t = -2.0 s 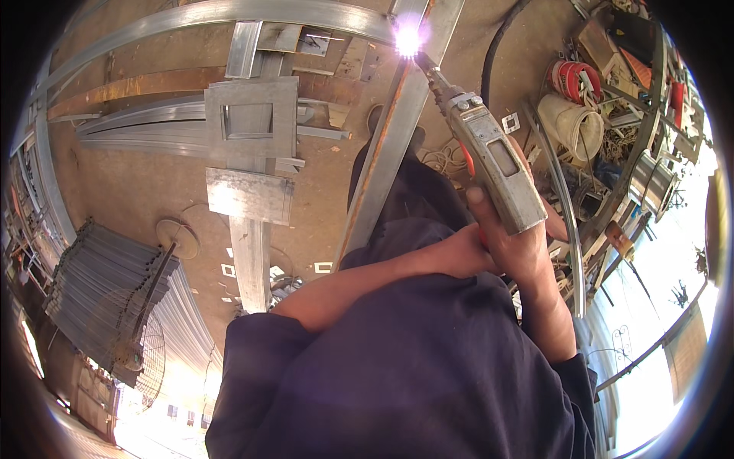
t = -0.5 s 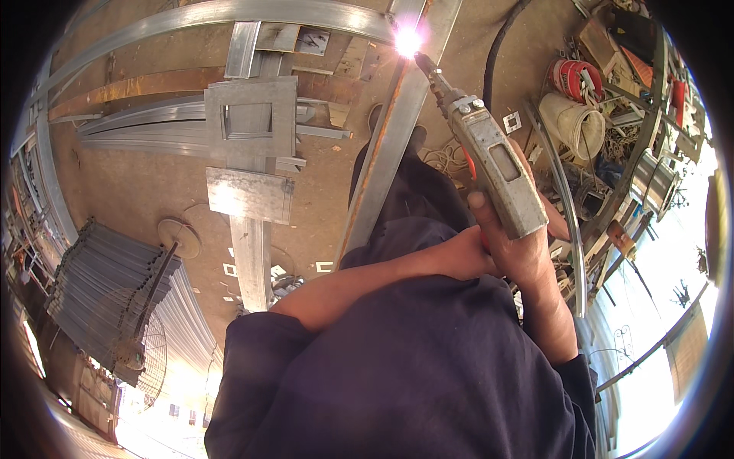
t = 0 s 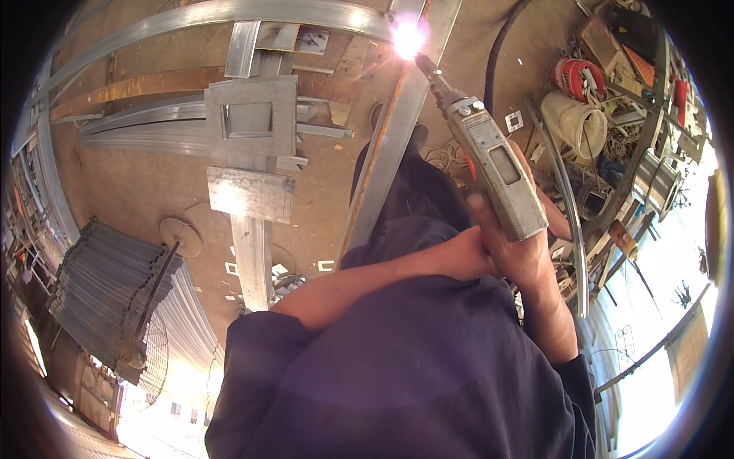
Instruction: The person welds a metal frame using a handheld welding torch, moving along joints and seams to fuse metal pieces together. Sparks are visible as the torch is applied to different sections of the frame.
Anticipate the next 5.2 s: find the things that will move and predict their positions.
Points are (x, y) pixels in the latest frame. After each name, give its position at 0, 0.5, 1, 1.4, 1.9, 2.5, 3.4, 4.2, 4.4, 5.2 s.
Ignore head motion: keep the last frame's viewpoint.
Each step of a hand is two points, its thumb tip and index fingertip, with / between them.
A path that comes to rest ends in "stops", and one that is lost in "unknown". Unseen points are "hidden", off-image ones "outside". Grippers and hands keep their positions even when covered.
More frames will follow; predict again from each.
handheld welding torch with red-wrapped grip: (492, 163) (491, 162) (492, 162) (497, 161) (498, 150) (493, 144) (566, 46) outside outside outside
left hand: (507, 271)/(513, 255) (511, 268)/(517, 251) (510, 269)/(515, 255) (511, 268)/(516, 253) (517, 263)/(522, 245) (520, 257)/(523, 242) (603, 160)/(598, 144) outside unknown
right hand: (472, 196)/(482, 164) (473, 194)/(482, 158) (472, 196)/(486, 158) (478, 195)/(492, 151) (478, 190)/(497, 132) (478, 183)/(496, 126) (594, 99)/(572, 37) outside outside outside

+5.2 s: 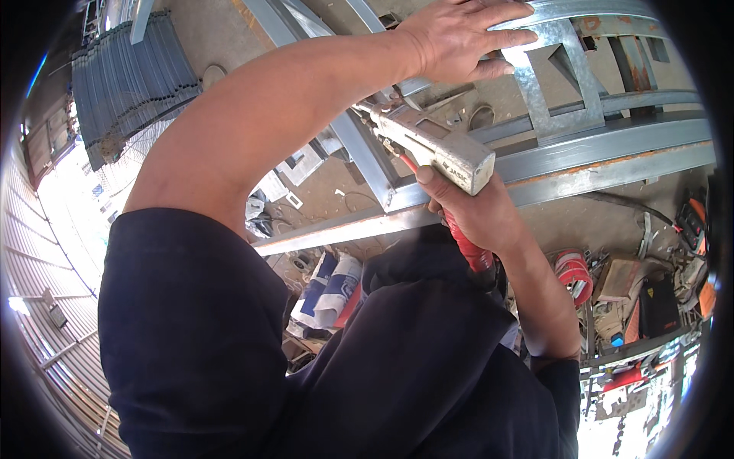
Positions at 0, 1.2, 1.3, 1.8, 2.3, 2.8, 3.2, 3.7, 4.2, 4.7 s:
handheld welding torch with red-wrapped grip: (436, 147) (433, 155) (433, 155) (436, 162) (453, 174) (631, 215) hidden hidden hidden hidden
left hand: (505, 68)/(531, 32) (505, 67)/(534, 33) (505, 67)/(535, 33) (506, 68)/(534, 33) (509, 67)/(535, 34) outside (474, 108)/(465, 96) (524, 89)/(502, 86) (543, 83)/(491, 57) (587, 108)/(556, 56)
right hand: (419, 175)/(417, 157) (415, 185)/(420, 165) (415, 186)/(420, 165) (418, 193)/(422, 168) (440, 213)/(445, 183) (613, 293)/(629, 229) unknown

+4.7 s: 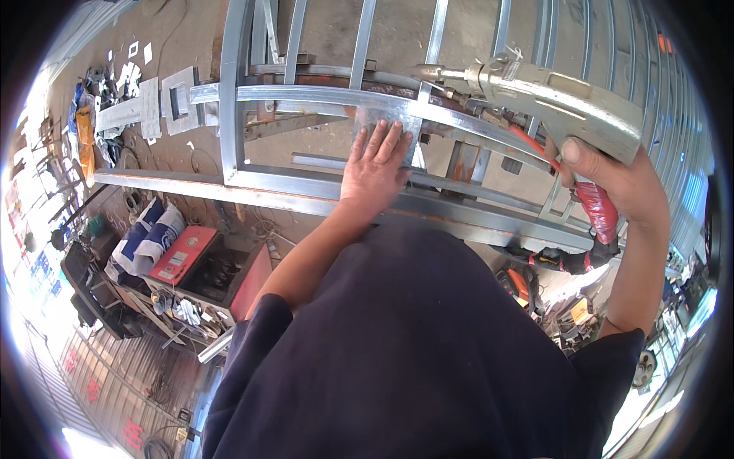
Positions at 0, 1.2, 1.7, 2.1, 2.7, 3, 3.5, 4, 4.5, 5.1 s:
handheld welding torch with red-wrapped grip: (559, 103) (519, 86) (575, 49) (376, 25) (364, 34) (366, 34) (366, 38) (368, 38) (376, 39) (402, 39)
left hand: (406, 173)/(404, 132) (405, 160)/(344, 124) (339, 140)/(312, 111) (310, 28)/(301, 33) (311, 30)/(300, 30) (310, 30)/(301, 30) (308, 32)/(299, 33) (310, 35)/(309, 37) (312, 35)/(311, 37) (304, 32)/(298, 28)
right hand: (559, 148)/(553, 123) (521, 118)/(519, 115) (611, 102)/(594, 87) (375, 42)/(393, 37) (356, 44)/(365, 49) (356, 44)/(369, 52) (355, 53)/(374, 60) (358, 54)/(376, 58) (367, 55)/(387, 61) (397, 52)/(409, 59)

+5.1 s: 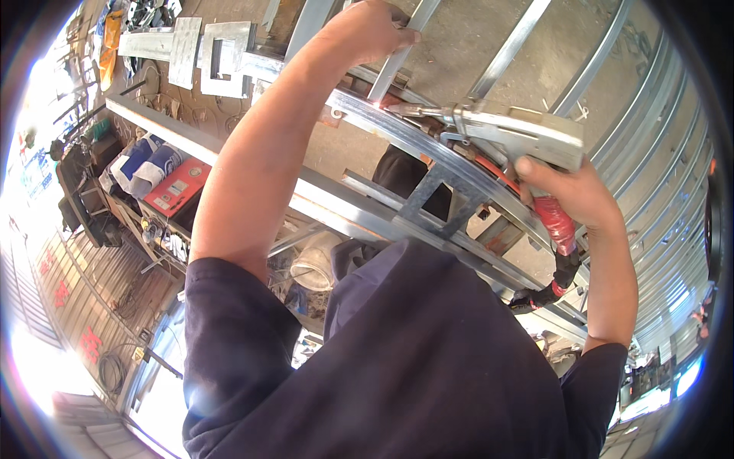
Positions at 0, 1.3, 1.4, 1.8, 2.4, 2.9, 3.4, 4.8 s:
handheld welding torch with red-wrapped grip: (523, 134) (553, 177) (554, 177) (555, 181) (589, 206) (580, 217) stops
left hand: (407, 37)/(398, 23) (482, 74)/(470, 59) (482, 75)/(470, 59) (482, 76)/(469, 58) (527, 87)/(519, 64) (536, 129)/(525, 101) stops
right hand: (517, 164)/(513, 146) (549, 207)/(537, 175) (550, 208)/(537, 176) (551, 210)/(540, 184) (585, 237)/(575, 212) (579, 247)/(569, 221) stops

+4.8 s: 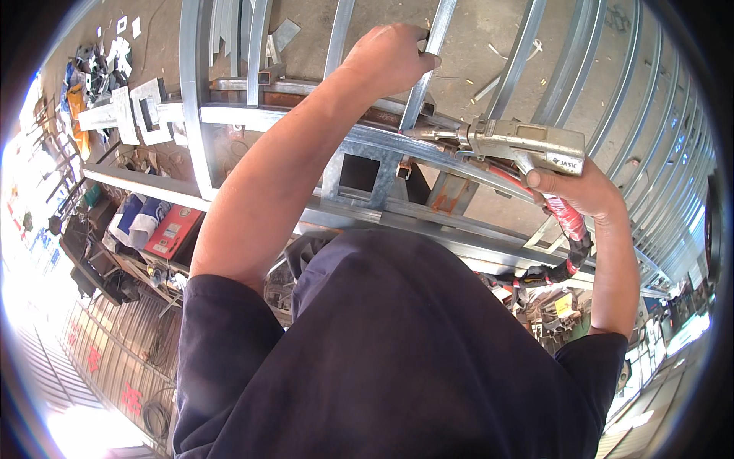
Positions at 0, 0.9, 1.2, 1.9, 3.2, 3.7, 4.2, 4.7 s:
handheld welding torch with red-wrapped grip: (526, 143) (525, 144) (534, 151) (640, 349) (570, 147) (566, 150) (568, 152) (573, 156)
right hand: (528, 178)/(521, 153) (526, 180)/(521, 156) (536, 189)/(534, 162) (607, 367)/(620, 354) (577, 195)/(560, 153) (573, 195)/(555, 152) (572, 198)/(556, 155) (577, 201)/(558, 157)

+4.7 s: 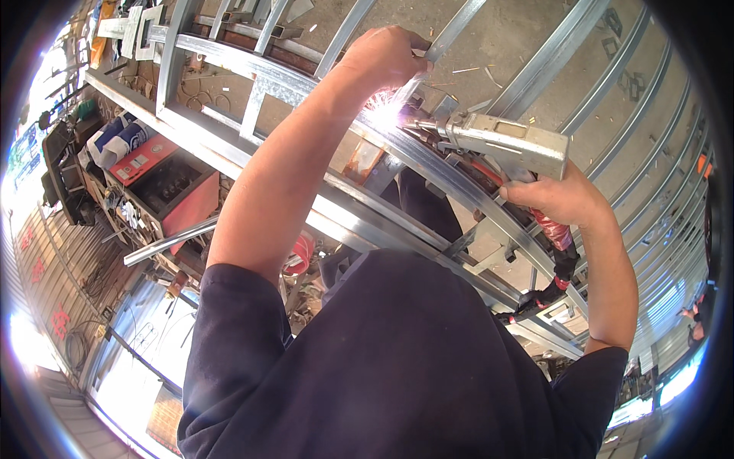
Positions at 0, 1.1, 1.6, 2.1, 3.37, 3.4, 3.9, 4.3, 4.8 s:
handheld welding torch with red-wrapped grip: (512, 143) (549, 193) (549, 194) (550, 196) (575, 237) stops
left hand: (428, 68)/(423, 51) (494, 111)/(496, 80) (490, 109)/(495, 83) (491, 109)/(497, 82) (534, 151)/(541, 122) (533, 152)/(541, 122) (527, 151)/(534, 121) stops
right hand: (507, 194)/(495, 145) (544, 238)/(541, 201) (543, 239)/(539, 200) (543, 239)/(543, 204) (566, 272)/(567, 241) stops

